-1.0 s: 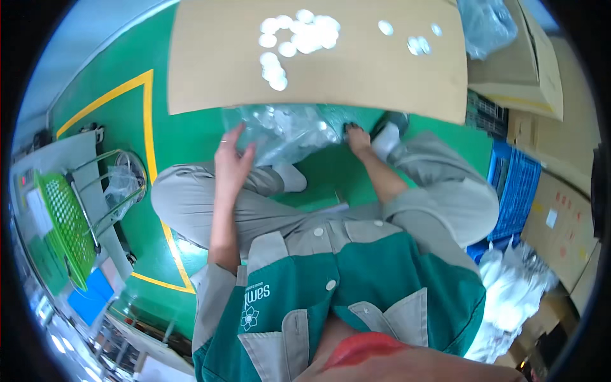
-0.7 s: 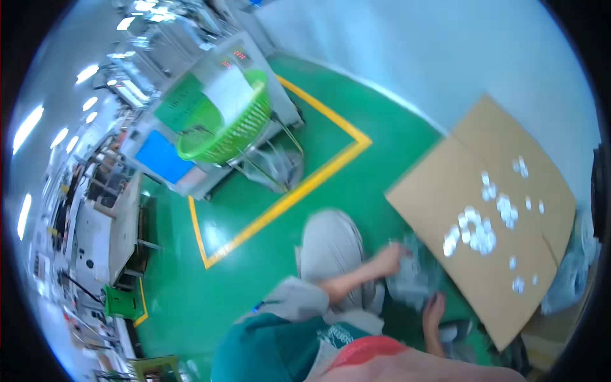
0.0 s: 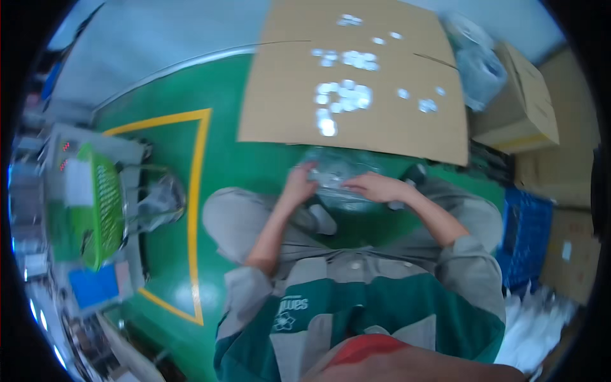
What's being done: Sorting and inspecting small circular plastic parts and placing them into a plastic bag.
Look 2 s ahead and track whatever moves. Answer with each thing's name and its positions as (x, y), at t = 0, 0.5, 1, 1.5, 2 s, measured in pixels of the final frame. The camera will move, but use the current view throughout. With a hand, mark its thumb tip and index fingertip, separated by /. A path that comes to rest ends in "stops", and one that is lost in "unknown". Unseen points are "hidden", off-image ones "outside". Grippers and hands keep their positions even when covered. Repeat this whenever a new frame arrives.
clear plastic bag: (339, 177) (354, 183) (353, 186) (354, 182) (349, 177)
pile of white plastic discs: (347, 96) (355, 109) (357, 121) (361, 109) (347, 127)
small bunch of white plastic discs: (349, 20) (349, 20) (345, 35) hidden hidden
right hand: (355, 188)/(347, 183) (362, 93)/(361, 85) (347, 50)/(348, 49) (372, 77)/(371, 70) (356, 145)/(351, 136)

